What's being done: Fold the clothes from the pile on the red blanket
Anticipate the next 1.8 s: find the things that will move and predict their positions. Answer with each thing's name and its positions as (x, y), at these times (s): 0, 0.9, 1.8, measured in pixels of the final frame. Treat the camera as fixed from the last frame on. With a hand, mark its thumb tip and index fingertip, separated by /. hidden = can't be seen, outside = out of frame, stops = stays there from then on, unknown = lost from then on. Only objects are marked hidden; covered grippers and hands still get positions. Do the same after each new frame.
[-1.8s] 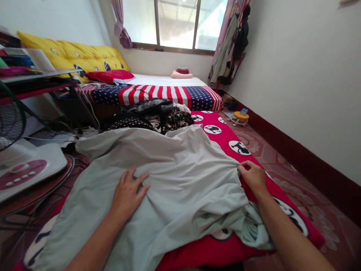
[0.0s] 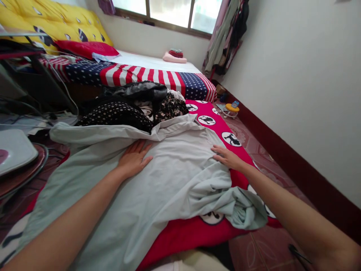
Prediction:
pale green jacket: (152, 181) (159, 177) (165, 163)
left hand: (151, 156)/(150, 144) (63, 218)/(56, 199) (21, 218)/(47, 192)
right hand: (213, 156)/(210, 149) (190, 208)/(180, 199) (183, 181)/(180, 177)

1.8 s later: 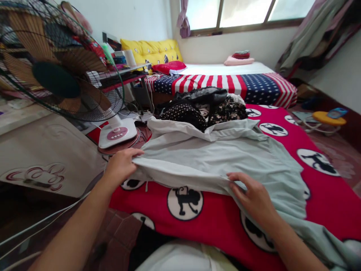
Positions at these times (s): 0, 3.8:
pale green jacket: (217, 160) (200, 162)
left hand: (135, 163)/(144, 154) (177, 152)/(176, 148)
right hand: (233, 183)/(229, 179) (285, 176)/(286, 176)

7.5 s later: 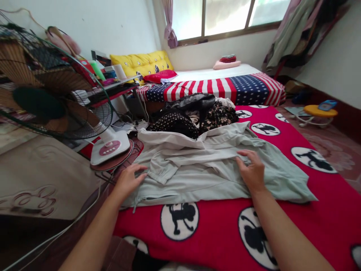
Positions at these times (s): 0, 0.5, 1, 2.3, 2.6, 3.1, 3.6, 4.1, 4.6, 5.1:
pale green jacket: (206, 167) (203, 166) (200, 164) (200, 167) (196, 172) (196, 172) (189, 170) (194, 169) (197, 168) (195, 166)
left hand: (147, 173)/(147, 170) (146, 170)/(146, 172) (153, 177)/(152, 166) (142, 151)/(139, 144) (132, 170)/(131, 174) (125, 159)/(125, 164) (120, 146)/(117, 151) (172, 189)/(174, 179) (208, 167)/(208, 164) (207, 144)/(205, 146)
right hand: (237, 157)/(235, 155) (205, 173)/(204, 175) (199, 178)/(198, 176) (251, 163)/(248, 162) (242, 192)/(241, 194) (217, 172)/(216, 169) (194, 171)/(192, 162) (266, 190)/(250, 177) (261, 193)/(249, 189) (261, 187)/(254, 184)

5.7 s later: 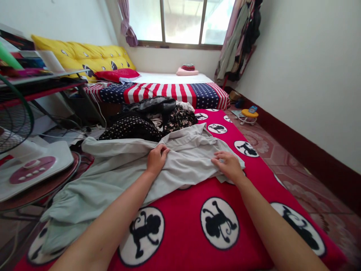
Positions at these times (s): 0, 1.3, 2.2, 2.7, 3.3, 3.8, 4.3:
pale green jacket: (158, 169) (165, 165) (157, 167) (158, 168) (166, 186) (172, 184) (171, 182)
left hand: (168, 149)/(167, 151) (141, 191)/(146, 183) (81, 236)/(95, 207) (79, 224)/(109, 198) (116, 214)/(124, 203) (152, 191)/(153, 176) (153, 191)/(153, 176)
right hand: (214, 157)/(214, 158) (190, 169)/(189, 167) (211, 176)/(201, 165) (225, 166)/(210, 157) (226, 195)/(220, 178) (192, 180)/(190, 167) (192, 180)/(191, 168)

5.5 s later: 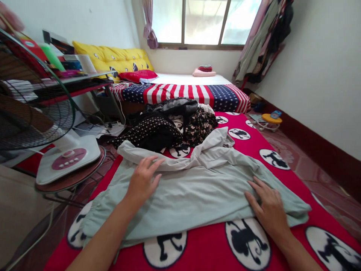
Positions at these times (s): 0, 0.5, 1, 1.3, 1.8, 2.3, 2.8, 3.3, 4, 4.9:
pale green jacket: (189, 192) (180, 190) (179, 192) (185, 193) (186, 196) (191, 196) (193, 195) (193, 195) (179, 198) (180, 193)
left hand: (158, 173)/(164, 161) (167, 167)/(173, 162) (168, 168)/(174, 164) (166, 168)/(173, 163) (155, 167)/(164, 158) (127, 175)/(134, 174) (128, 194)/(130, 195) (152, 176)/(147, 160) (192, 167)/(200, 160) (214, 173)/(219, 163)
right hand: (248, 192)/(247, 182) (221, 138)/(220, 130) (227, 117)/(227, 119) (289, 145)/(283, 129) (234, 191)/(235, 174) (231, 182)/(226, 183) (229, 186)/(227, 188) (189, 180)/(186, 164) (235, 154)/(229, 151) (247, 153)/(246, 156)

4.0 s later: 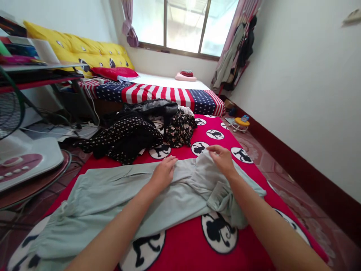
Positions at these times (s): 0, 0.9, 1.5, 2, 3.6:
left hand: (172, 166)/(179, 159) (192, 171)/(197, 161) (193, 171)/(200, 162) (192, 171)/(199, 164) (226, 223)/(221, 181)
right hand: (210, 152)/(205, 149) (220, 151)/(220, 153) (223, 170)/(227, 176) (220, 151)/(217, 152) (232, 207)/(227, 202)

